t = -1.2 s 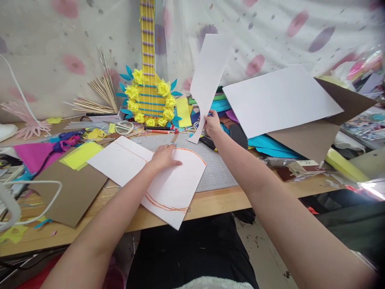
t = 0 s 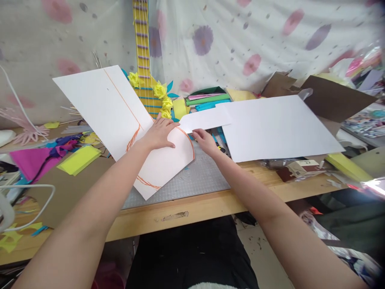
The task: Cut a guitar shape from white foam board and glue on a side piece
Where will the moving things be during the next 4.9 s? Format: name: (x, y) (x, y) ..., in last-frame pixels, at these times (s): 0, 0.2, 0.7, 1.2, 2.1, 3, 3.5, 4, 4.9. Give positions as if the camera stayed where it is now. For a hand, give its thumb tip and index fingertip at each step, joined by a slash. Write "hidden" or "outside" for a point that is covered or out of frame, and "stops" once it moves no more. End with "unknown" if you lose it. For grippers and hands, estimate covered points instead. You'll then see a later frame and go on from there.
white foam board with orange guitar outline: (132, 138) (130, 143) (135, 154) (152, 168) (152, 168) (151, 169) (154, 168) (170, 160) (165, 168)
tapered white foam board offcut: (206, 120) (203, 122) (202, 121) (179, 114) (88, 117) (68, 174) stops
large rectangular white foam board: (276, 128) (276, 128) (279, 128) (274, 129) (290, 131) stops
left hand: (175, 146)/(179, 126) (171, 146)/(173, 126) (168, 149)/(166, 130) (163, 133)/(158, 125) (93, 148)/(75, 147) (125, 147)/(119, 145) unknown
right hand: (194, 133)/(192, 133) (207, 136)/(206, 132) (214, 123)/(215, 116) (193, 122)/(200, 109) (220, 126)/(218, 126) (186, 145)/(185, 145) (189, 145)/(186, 142) (204, 122)/(198, 122) (186, 126)/(183, 125)

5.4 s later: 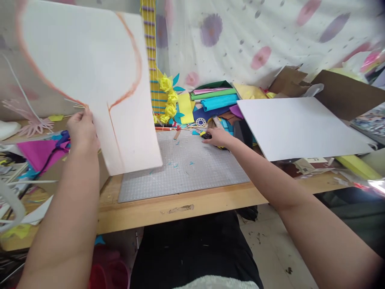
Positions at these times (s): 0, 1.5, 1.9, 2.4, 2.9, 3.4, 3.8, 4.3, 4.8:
yellow and black utility knife: (214, 140) (164, 145) (163, 147) (163, 147) (162, 147) (162, 147) (163, 147) (167, 147) (171, 147)
right hand: (203, 140)/(206, 133) (165, 148)/(159, 141) (166, 148)/(158, 143) (166, 148)/(158, 144) (166, 148)/(158, 144) (165, 147)/(157, 145) (166, 148)/(158, 145) (171, 148)/(161, 146) (174, 149)/(165, 146)

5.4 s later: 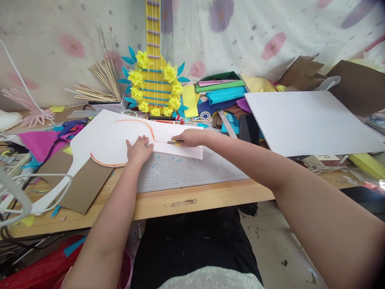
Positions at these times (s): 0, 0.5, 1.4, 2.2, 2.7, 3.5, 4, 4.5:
yellow and black utility knife: (179, 141) (182, 142) (189, 143) (195, 144) (201, 144) (212, 146) (224, 146) (197, 139)
right hand: (181, 144)/(172, 140) (184, 144)/(175, 140) (191, 145)/(182, 141) (198, 146)/(188, 142) (203, 146)/(193, 143) (216, 148)/(205, 144) (227, 148)/(216, 142) (196, 143)/(190, 135)

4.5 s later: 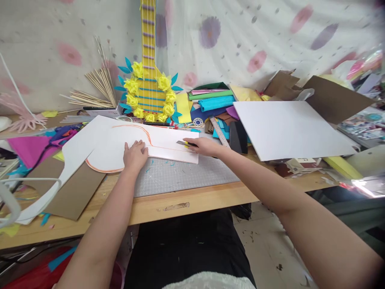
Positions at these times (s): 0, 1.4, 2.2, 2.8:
yellow and black utility knife: (190, 144) (164, 145) (192, 149) (218, 149)
right hand: (189, 148)/(183, 140) (167, 147)/(161, 145) (194, 150)/(185, 147) (216, 151)/(208, 148)

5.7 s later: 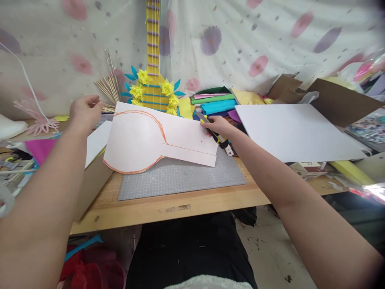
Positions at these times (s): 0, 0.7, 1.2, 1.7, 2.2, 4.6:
white foam board with orange guitar outline: (155, 140) (162, 159) (163, 169) (163, 168) (163, 168) (130, 155)
yellow and black utility knife: (215, 134) (210, 136) (189, 140) (155, 143) (149, 143) (200, 134)
left hand: (104, 106)/(98, 99) (150, 131)/(149, 129) (141, 141)/(143, 136) (143, 152)/(137, 146) (142, 152)/(136, 146) (121, 135)/(125, 129)
right hand: (200, 125)/(203, 127) (194, 131)/(197, 132) (180, 138)/(181, 138) (153, 146)/(149, 142) (148, 146)/(146, 144) (196, 124)/(197, 126)

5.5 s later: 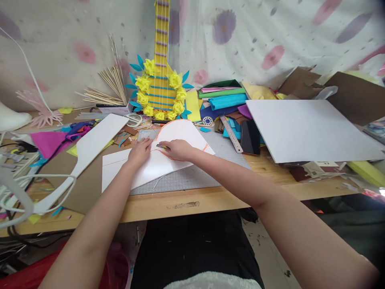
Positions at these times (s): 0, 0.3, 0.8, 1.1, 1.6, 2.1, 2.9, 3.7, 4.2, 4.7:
yellow and black utility knife: (167, 149) (165, 150) (164, 147) (163, 147) (163, 148) (163, 149) (170, 153) (182, 163) (184, 163) (187, 164)
left hand: (149, 144)/(153, 140) (142, 147)/(150, 140) (145, 146)/(151, 142) stops
right hand: (164, 149)/(160, 144) (162, 151)/(157, 147) (164, 148)/(157, 148) (163, 147)/(156, 148) (165, 147)/(156, 150) (166, 150)/(158, 151) (175, 157)/(164, 154) (176, 161)/(165, 155) (177, 161)/(167, 156) (178, 162)/(170, 158)

